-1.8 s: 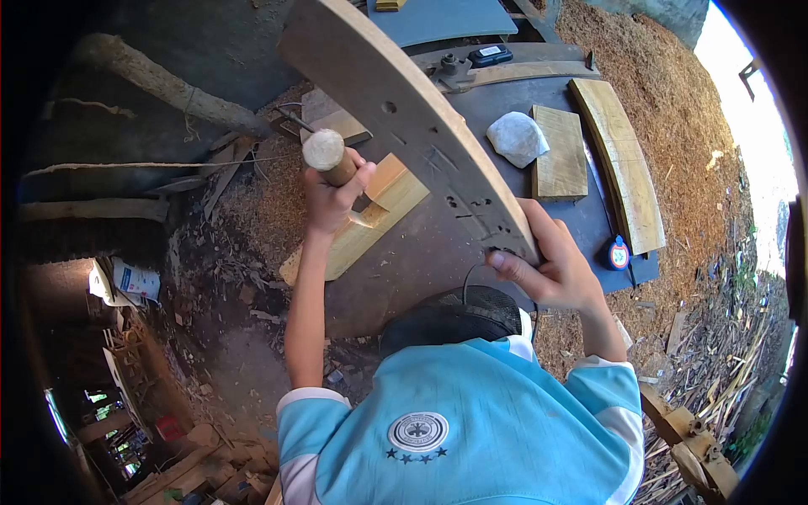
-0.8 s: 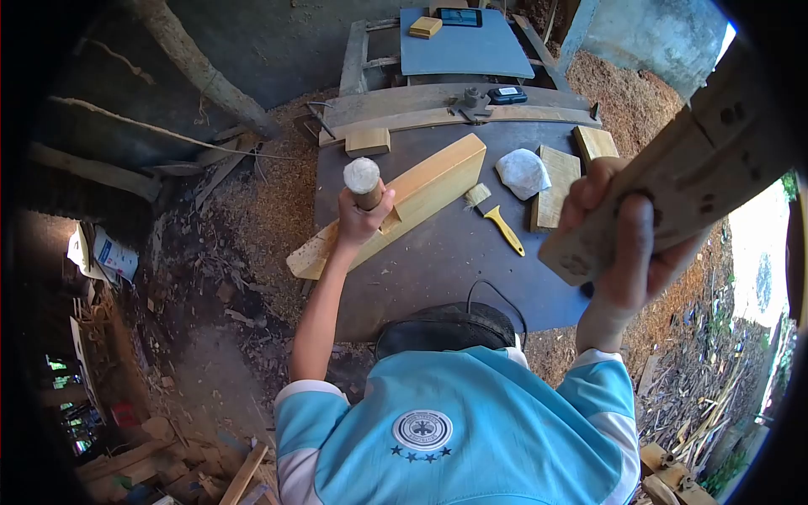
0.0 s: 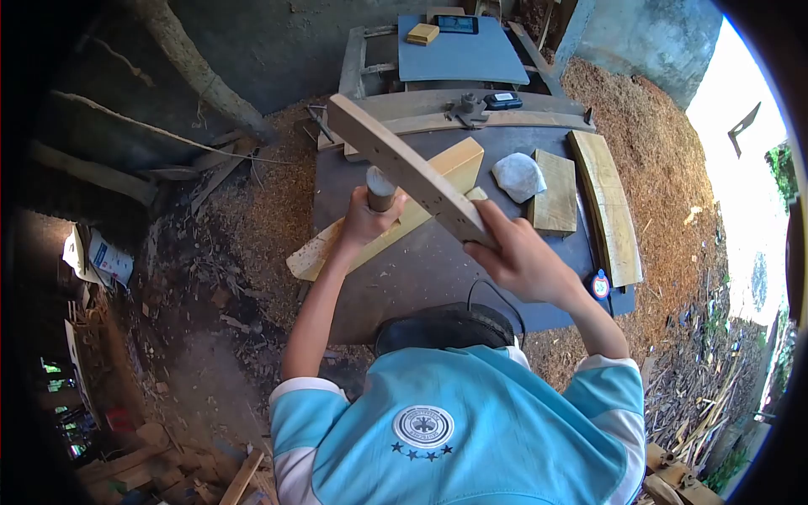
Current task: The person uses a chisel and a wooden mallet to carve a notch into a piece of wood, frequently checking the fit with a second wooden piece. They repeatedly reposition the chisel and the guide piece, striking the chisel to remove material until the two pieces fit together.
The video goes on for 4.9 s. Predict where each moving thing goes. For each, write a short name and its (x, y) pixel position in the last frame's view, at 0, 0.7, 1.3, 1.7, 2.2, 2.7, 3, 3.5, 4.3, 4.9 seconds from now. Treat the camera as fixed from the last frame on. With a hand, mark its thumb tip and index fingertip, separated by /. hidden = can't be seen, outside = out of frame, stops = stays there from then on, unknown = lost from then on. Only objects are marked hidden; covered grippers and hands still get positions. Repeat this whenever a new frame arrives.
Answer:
wooden-handled chisel: (380, 193) (367, 207) (370, 199) (355, 162) (352, 173) (401, 181) (404, 179) (407, 179) (364, 214) (396, 191)
flat wooden slat mallet: (414, 174) (572, 126) (416, 77) (413, 127) (412, 126) (411, 123) (412, 124) (409, 124) (353, 172) (438, 156)
left hand: (404, 193)/(395, 202) (391, 208)/(382, 205) (396, 205)/(387, 208) (375, 149)/(369, 161) (371, 166)/(369, 173) (423, 192)/(412, 190) (425, 195)/(417, 182) (426, 193)/(417, 182) (394, 214)/(387, 208) (408, 205)/(401, 191)
right hand: (472, 247)/(471, 215) (544, 188)/(552, 141) (420, 134)/(419, 113) (412, 147)/(419, 142) (410, 147)/(420, 144) (411, 146)/(418, 140) (409, 147)/(418, 140) (408, 147)/(417, 139) (441, 242)/(432, 196) (460, 229)/(470, 213)

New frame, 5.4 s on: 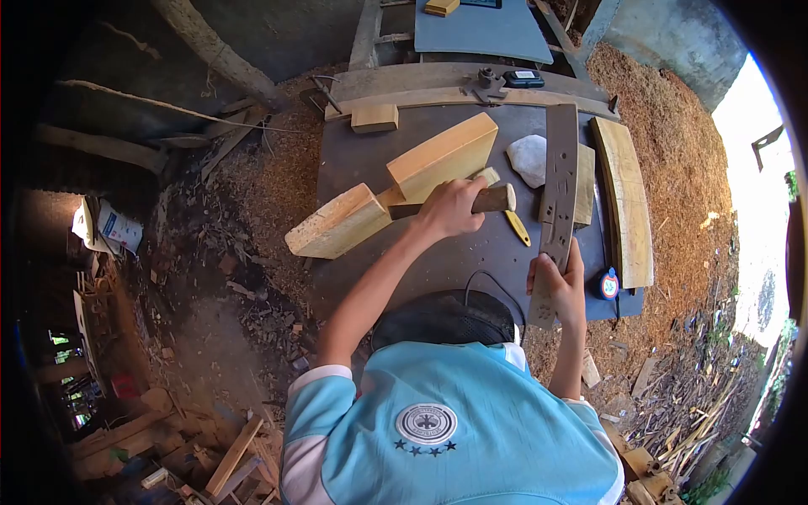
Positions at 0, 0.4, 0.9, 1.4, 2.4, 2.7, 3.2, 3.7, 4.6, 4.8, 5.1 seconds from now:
wooden-handled chisel: (460, 203) (454, 196) (457, 191) (455, 194) (442, 186) (391, 166) (347, 154) (351, 177) (311, 228) (321, 267) (330, 277)
flat wooden slat mallet: (558, 212) (573, 230) (608, 244) (548, 255) (573, 242) (563, 232) (547, 219) (499, 191) (417, 129) (453, 174) (448, 172)
notched yellow wooden board: (401, 186) (401, 186) (401, 186) (401, 186) (401, 186) (401, 186) (401, 186) (401, 186) (396, 201) (415, 212) (412, 210)
left hand: (479, 213)/(480, 189) (478, 205)/(479, 180) (478, 195)/(475, 175) (477, 199)/(474, 180) (465, 185)/(462, 156) (419, 160)/(399, 142) (377, 147)/(366, 154) (382, 187)/(367, 172) (334, 249)/(329, 208) (360, 284)/(365, 243) (352, 285)/(357, 247)
right hand: (543, 253)/(547, 246) (561, 263)/(564, 258) (579, 248)/(585, 251) (554, 296)/(560, 282) (554, 268)/(560, 267) (546, 261)/(553, 260) (531, 257)/(538, 252) (496, 246)/(503, 230) (445, 167)/(442, 140) (472, 222)/(468, 191) (466, 217)/(466, 187)

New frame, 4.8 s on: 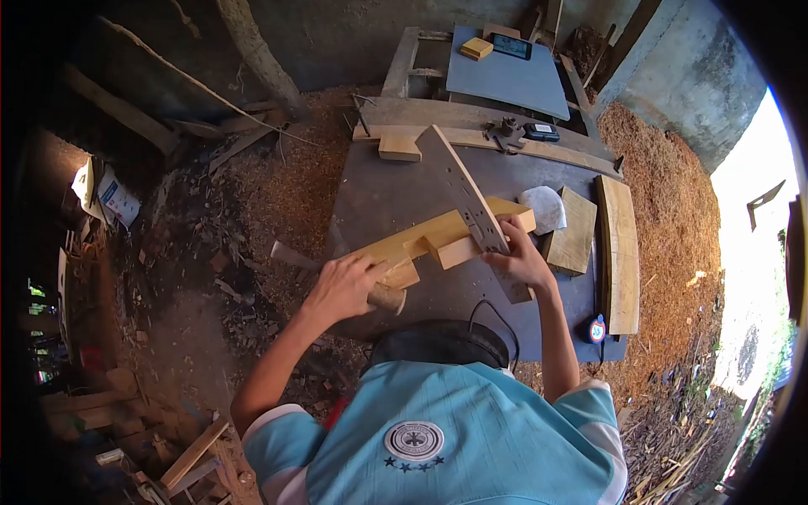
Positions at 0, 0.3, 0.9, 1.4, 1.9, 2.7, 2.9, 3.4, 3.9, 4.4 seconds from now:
wooden-handled chisel: (338, 278) (346, 289) (307, 314) (332, 301) (351, 300) (426, 180) (431, 173) (451, 173) stops
flat wooden slat mallet: (475, 212) (471, 209) (455, 246) (492, 259) (488, 258) (507, 232) (508, 229) (508, 230) (509, 231) (509, 217)
notched yellow wooden board: (429, 242) (427, 239) (390, 254) (409, 244) (406, 245) (438, 223) stops
left hand: (373, 300)/(385, 262) (365, 300)/(378, 265) (318, 311)/(334, 293) (351, 302)/(366, 289) (359, 301)/(372, 292) (451, 183)/(436, 162) (447, 179)/(444, 157) (469, 182)/(465, 161) stops
right hand: (486, 257)/(485, 229) (481, 253)/(485, 225) (470, 290)/(469, 265) (493, 286)/(496, 262) (492, 288)/(497, 263) (509, 259)/(515, 240) (509, 258)/(516, 236) (508, 259)/(515, 239) (508, 259)/(515, 238) (514, 251)/(522, 239)

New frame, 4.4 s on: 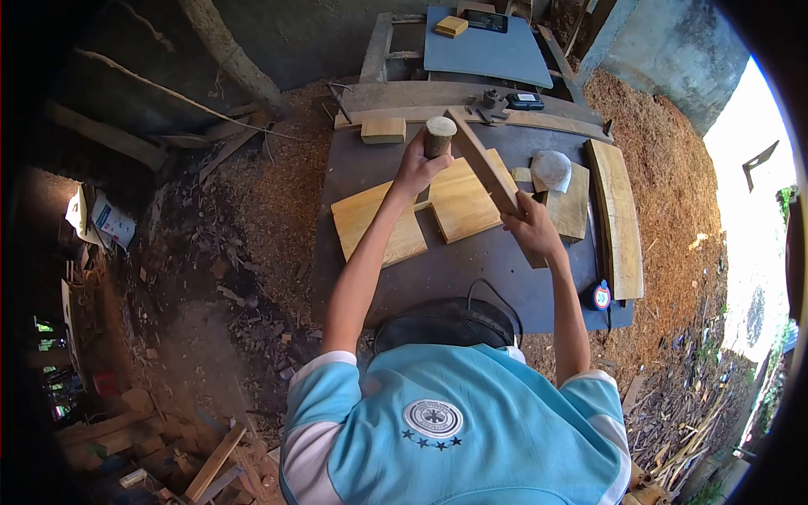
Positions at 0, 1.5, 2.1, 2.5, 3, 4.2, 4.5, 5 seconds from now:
wooden-handled chisel: (434, 148) (435, 162) (372, 167) (408, 153) (433, 148) stops
flat wooden slat mallet: (497, 187) (495, 150) (482, 171) (483, 172) (484, 173) (485, 173) (484, 158) (511, 142)
left hand: (451, 158)/(448, 136) (449, 175)/(445, 157) (383, 173)/(371, 150) (427, 165)/(421, 148) (450, 156)/(445, 145) (452, 156)/(448, 141) stops
right hand: (506, 220)/(513, 208) (487, 183)/(496, 176) (472, 180)/(476, 182) (473, 181)/(476, 182) (474, 180)/(476, 183) (475, 180)/(476, 183) (479, 179)/(484, 174) (521, 185)/(527, 174)

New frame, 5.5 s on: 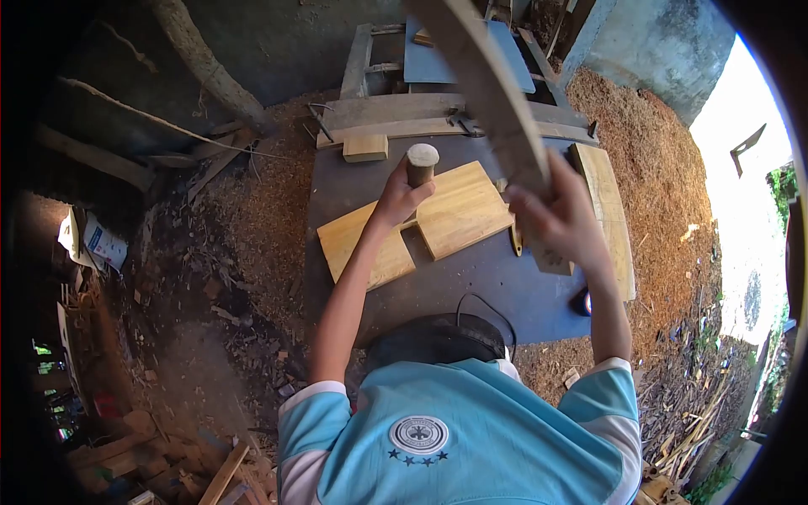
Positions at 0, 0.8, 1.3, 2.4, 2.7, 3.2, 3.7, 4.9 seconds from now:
wooden-handled chisel: (419, 172) (387, 188) (419, 179) (414, 173) (426, 180) stops
flat wooden slat mallet: (508, 126) (459, 186) (463, 182) (463, 181) (457, 191) (613, 137) (681, 167) (667, 125)
left hand: (434, 186)/(429, 165) (409, 199)/(401, 180) (431, 195)/(429, 184) (428, 187)/(424, 165) (439, 194)/(434, 180) (437, 192)/(433, 176) (434, 191)/(430, 172) (444, 182)/(433, 180)
right hand: (513, 185)/(520, 172) (450, 192)/(449, 195) (450, 193)/(452, 194) (449, 194)/(453, 195) (452, 211)/(457, 208) (566, 162)/(564, 160) (646, 150)/(630, 150) (608, 128)/(690, 89)

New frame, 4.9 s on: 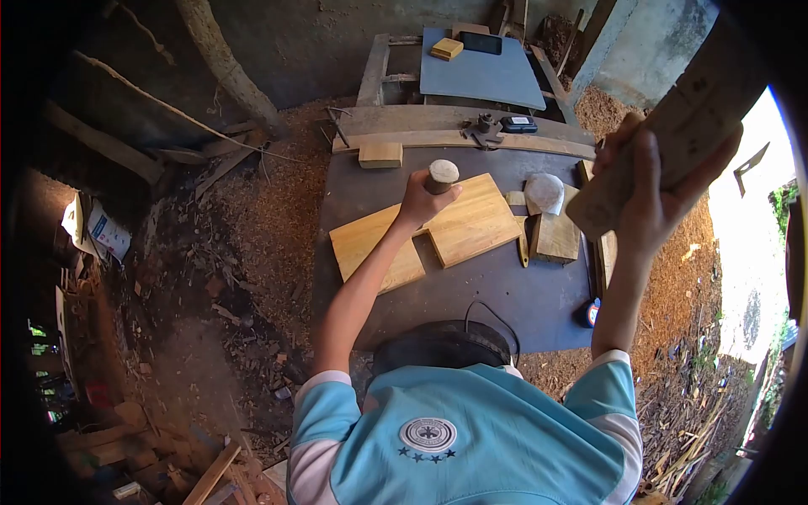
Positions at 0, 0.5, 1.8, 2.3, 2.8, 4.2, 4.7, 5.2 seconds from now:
wooden-handled chisel: (438, 183) (439, 182) (440, 180) (367, 207) (368, 206) (427, 180) (425, 187) (418, 187)
flat wooden slat mallet: (669, 139) (665, 137) (485, 160) (475, 190) stops
left hand: (459, 190)/(448, 188) (458, 188)/(446, 189) (457, 193)/(449, 189) (373, 199)/(365, 195) (370, 196)/(361, 191) (448, 178)/(442, 185) (445, 184)/(441, 189) (435, 182)/(431, 183)
right hand: (618, 142)/(690, 108) (622, 137)/(688, 87) (477, 187)/(501, 145) (466, 205)/(488, 179) stops

